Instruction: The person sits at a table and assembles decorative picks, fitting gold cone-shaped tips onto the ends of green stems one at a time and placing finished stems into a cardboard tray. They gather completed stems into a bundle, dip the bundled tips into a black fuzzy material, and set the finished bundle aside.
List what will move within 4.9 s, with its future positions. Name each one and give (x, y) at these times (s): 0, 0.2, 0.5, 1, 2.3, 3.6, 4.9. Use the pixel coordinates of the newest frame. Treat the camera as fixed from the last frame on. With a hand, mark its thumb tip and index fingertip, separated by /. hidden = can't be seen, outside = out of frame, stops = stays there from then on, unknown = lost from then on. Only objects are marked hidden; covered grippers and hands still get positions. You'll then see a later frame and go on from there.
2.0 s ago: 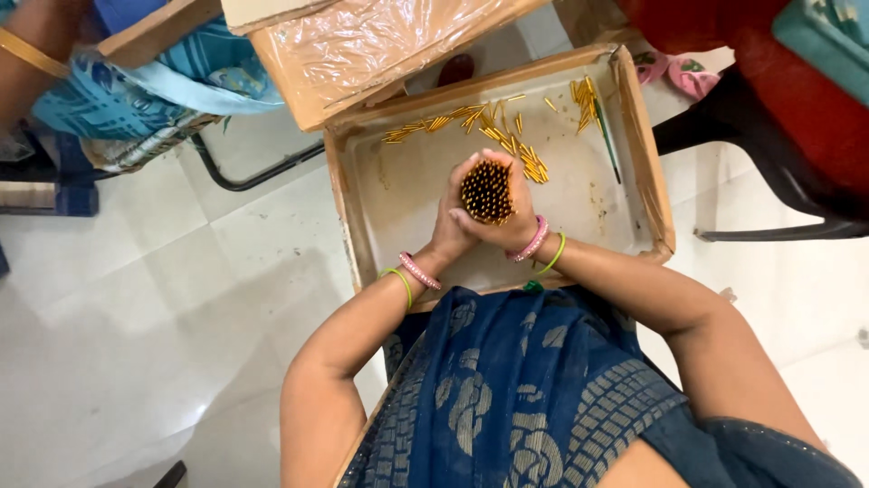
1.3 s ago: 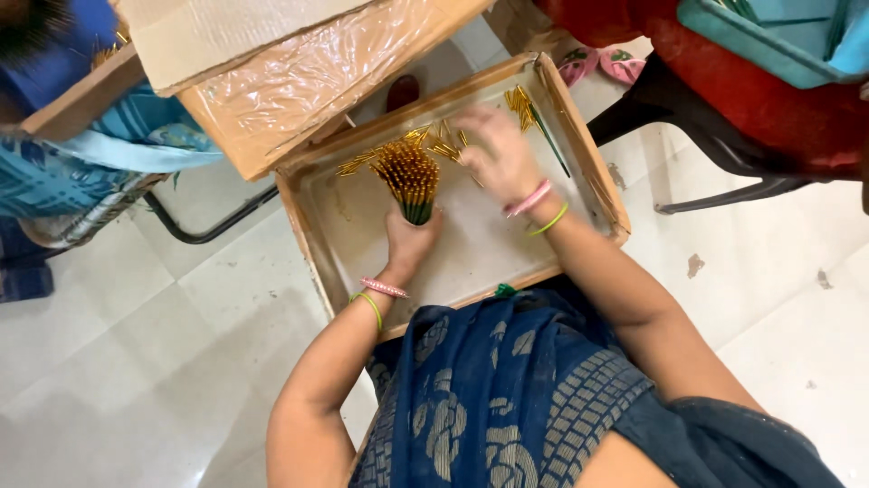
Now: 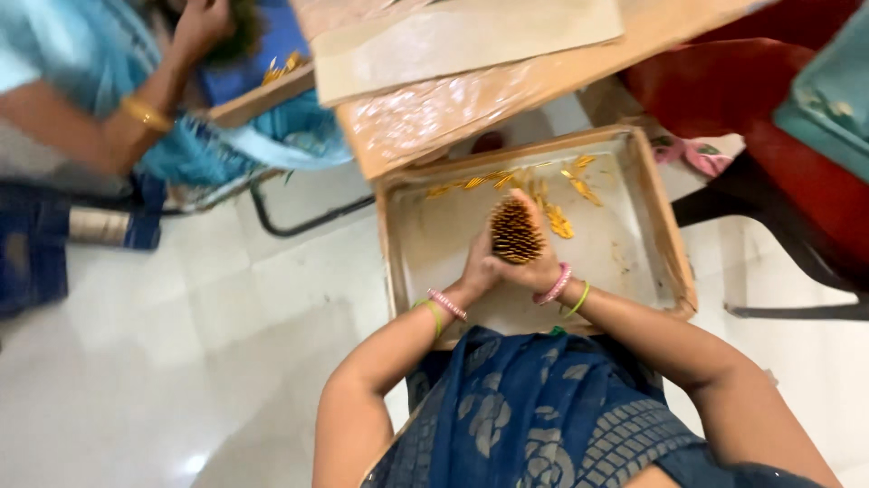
bundle of gold-tipped green stems: (516, 235) (517, 235) (519, 236) (508, 259) (350, 85) outside outside
left hand: (511, 245)/(502, 206) (516, 244)/(505, 207) (520, 245)/(509, 204) (518, 253)/(518, 236) (400, 118)/(410, 102) outside outside
right hand: (488, 268)/(511, 195) (486, 258)/(513, 196) (489, 251)/(515, 197) (491, 267)/(494, 227) (478, 266)/(475, 229) (505, 311)/(496, 300) unknown

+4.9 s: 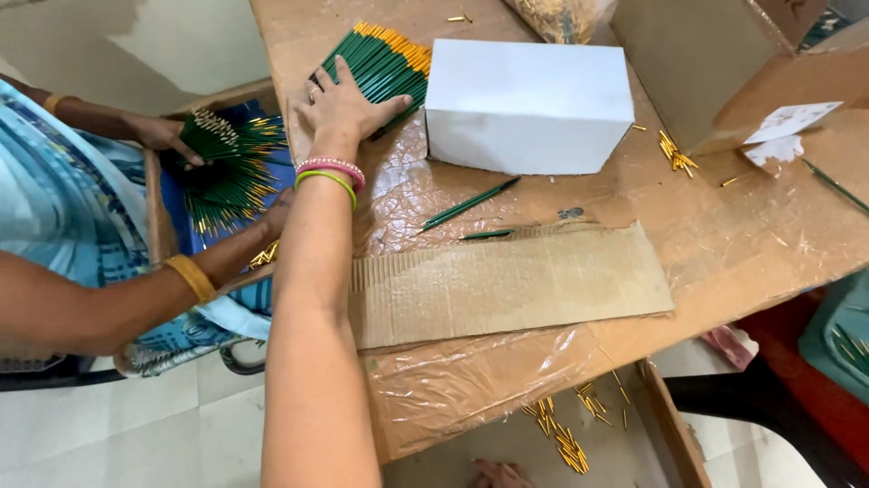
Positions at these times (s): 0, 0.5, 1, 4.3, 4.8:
bundle of gold-tipped green stems: (375, 75) (348, 98) stops
bundle of green stems with mixed pale and black ends: hidden hidden hidden outside (532, 468)
left hand: (407, 106)/(331, 57) (518, 88)/(504, 42) (765, 54)/(753, 53) (790, 253)/(787, 154) (418, 445)/(445, 424)

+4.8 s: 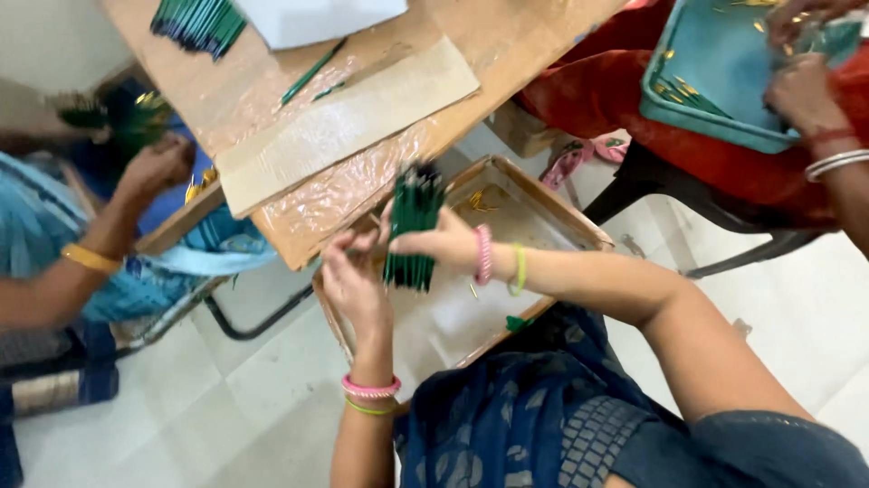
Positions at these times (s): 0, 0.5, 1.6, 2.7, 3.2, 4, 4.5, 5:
bundle of green stems with mixed pale and black ends: (414, 228) (430, 274) (466, 280) (374, 313) (387, 303) (401, 314) (397, 312) (408, 310)
pile of loose gold tips: (475, 203) (475, 203) (475, 203) (475, 203) (464, 202) (498, 204) stops
left hand: (332, 252)/(356, 237) (420, 274)/(426, 254) (476, 298)/(472, 263) (408, 326)/(403, 317) (412, 330)/(407, 325) (430, 331)/(430, 326) (428, 326)/(425, 317) (440, 327)/(436, 313)
right hand: (396, 250)/(387, 221) (423, 293)/(417, 261) (445, 297)/(443, 273) (390, 303)/(354, 289) (446, 249)/(452, 206) (458, 258)/(450, 234) (445, 265)/(436, 264) (457, 255)/(465, 268)

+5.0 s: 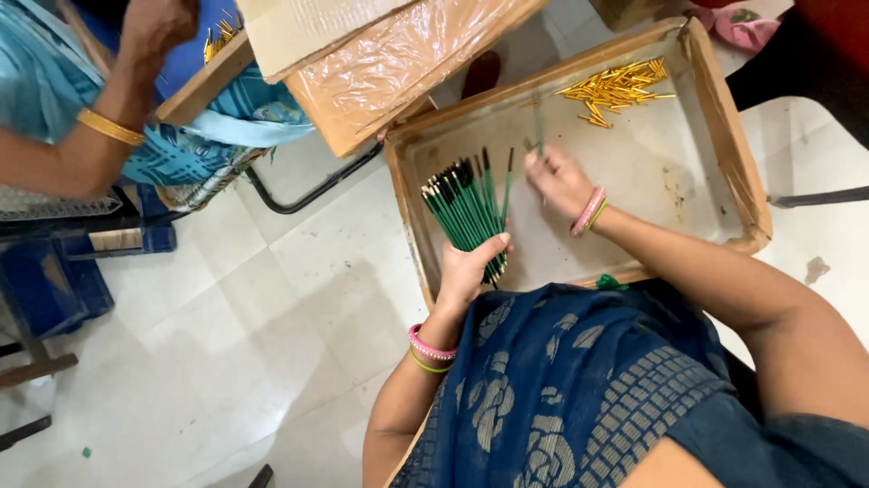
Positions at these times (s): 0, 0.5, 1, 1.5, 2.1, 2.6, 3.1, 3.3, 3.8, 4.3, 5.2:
bundle of green stems with aligned black ends: hidden (536, 173) (544, 178) (513, 205) (528, 187) (557, 147) (546, 154) (514, 197) (532, 188) (512, 200) (556, 161)
left hand: (504, 238)/(501, 222) (500, 238)/(500, 223) (491, 234)/(491, 217) (496, 233)/(499, 220) (506, 236)/(505, 220) (498, 234)/(497, 213) (494, 231)/(494, 212) (497, 233)/(496, 215) (493, 228)/(487, 209) (500, 231)/(500, 214) (490, 227)/(487, 206)
right hand: (533, 160)/(539, 177) (522, 166)/(517, 176) (526, 158)/(526, 162) (507, 204)/(499, 191) (515, 178)/(497, 177) (547, 145)/(542, 143) (528, 153)/(527, 147) (493, 203)/(493, 194) (518, 171)/(513, 159) (491, 214)/(494, 199) (540, 147)/(537, 158)

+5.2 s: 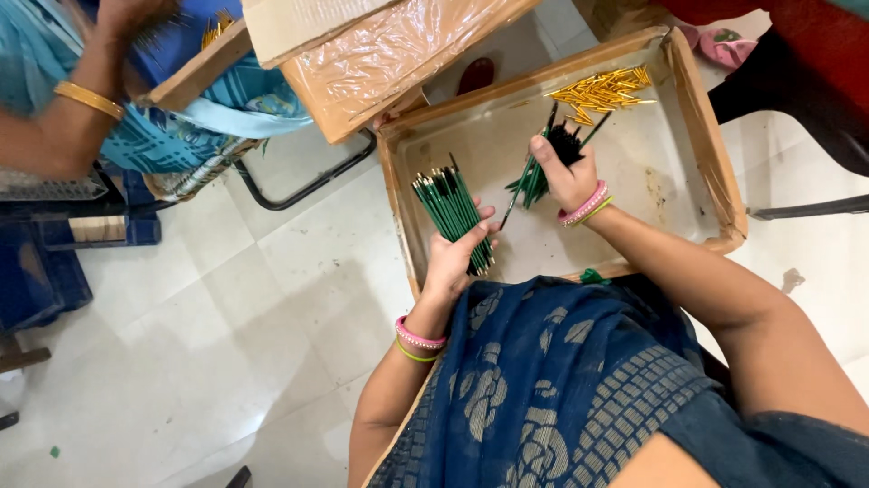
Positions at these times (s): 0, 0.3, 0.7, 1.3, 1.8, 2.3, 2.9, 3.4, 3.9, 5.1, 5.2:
bundle of green stems with aligned black ends: (551, 159) (513, 185) (508, 212) (509, 200) (529, 170) (528, 167) (514, 191) (512, 191) (533, 163) (532, 162) (516, 180)
right hand: (536, 145)/(532, 156) (495, 194)/(491, 185) (506, 206)/(481, 199) (488, 210)/(488, 190) (514, 165)/(509, 151) (516, 164)/(512, 157) (505, 186)/(493, 172) (494, 198)/(492, 180) (518, 165)/(519, 151) (510, 167)/(516, 155) (499, 180)/(503, 163)

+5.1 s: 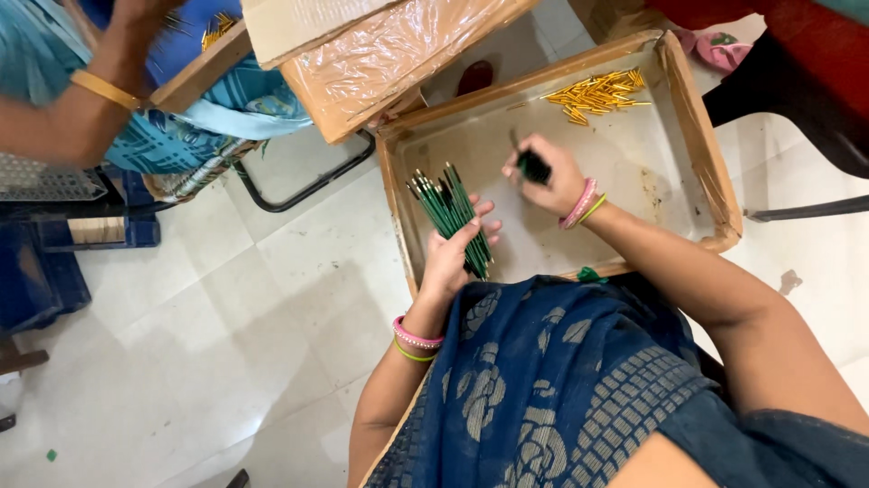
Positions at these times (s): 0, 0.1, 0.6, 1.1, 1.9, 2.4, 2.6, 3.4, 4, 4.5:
bundle of green stems with aligned black ends: (532, 167) (516, 185) (518, 186) (518, 188) (537, 165) (532, 172) (513, 193) (532, 175) (512, 197) (511, 195)
single green stem: hidden hidden hidden hidden hidden (493, 206) (505, 149) (484, 119) stops
left hand: (475, 217)/(477, 197) (483, 221)/(485, 200) (490, 224)/(488, 209) (493, 227)/(493, 209) (485, 224)/(481, 199) (482, 224)/(484, 210) (475, 220)/(482, 209) (481, 220)/(482, 205) (487, 222)/(490, 220) (489, 223)/(489, 204)
right hand: (510, 172)/(516, 160) (499, 184)/(503, 168) (499, 190)/(502, 182) (504, 186)/(500, 171) (514, 165)/(510, 152) (501, 182)/(512, 177) (492, 200)/(497, 192) (503, 183)/(507, 181) (492, 213)/(480, 200) (501, 205)/(492, 192)

